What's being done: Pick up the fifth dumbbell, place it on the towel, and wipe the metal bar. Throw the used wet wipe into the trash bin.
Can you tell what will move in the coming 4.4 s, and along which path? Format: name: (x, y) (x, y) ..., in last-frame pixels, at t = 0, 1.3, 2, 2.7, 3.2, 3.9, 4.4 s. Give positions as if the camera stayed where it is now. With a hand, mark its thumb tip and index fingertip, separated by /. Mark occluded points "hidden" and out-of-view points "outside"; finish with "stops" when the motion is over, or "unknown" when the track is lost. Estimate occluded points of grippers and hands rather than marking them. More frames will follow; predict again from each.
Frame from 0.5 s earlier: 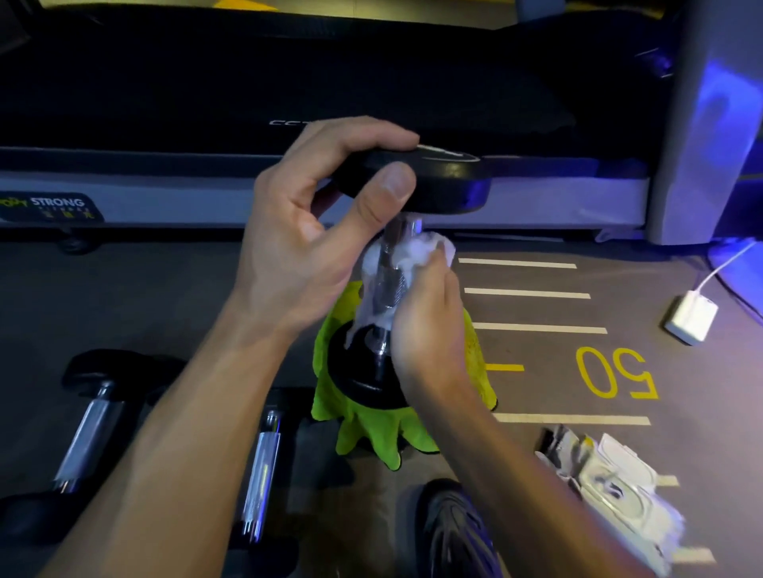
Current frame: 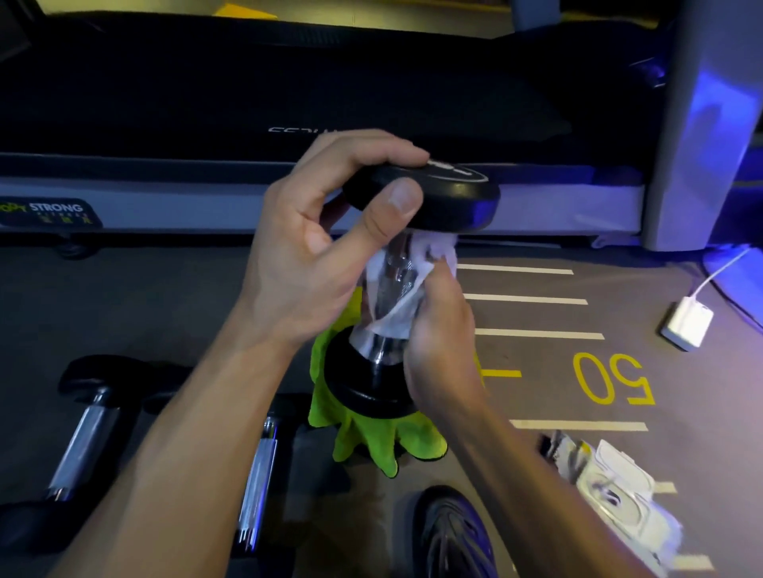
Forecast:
small black dumbbell with chrome bar: (395, 286) (389, 290) (369, 280) (357, 291) (328, 293) hidden outside
white wet wipe: (405, 292) (417, 293) (416, 262) (355, 269) (364, 353) (192, 481) outside
left hand: (400, 179)/(410, 152) (380, 166)/(407, 150) (332, 169)/(382, 158) (324, 172)/(380, 174) (309, 195)/(302, 167) (71, 467)/(100, 444) outside
right hand: (406, 259)/(370, 268) (404, 215)/(369, 251) (381, 210)/(359, 228) (352, 251)/(343, 234) (358, 348)/(353, 338) (195, 492)/(218, 495) outside

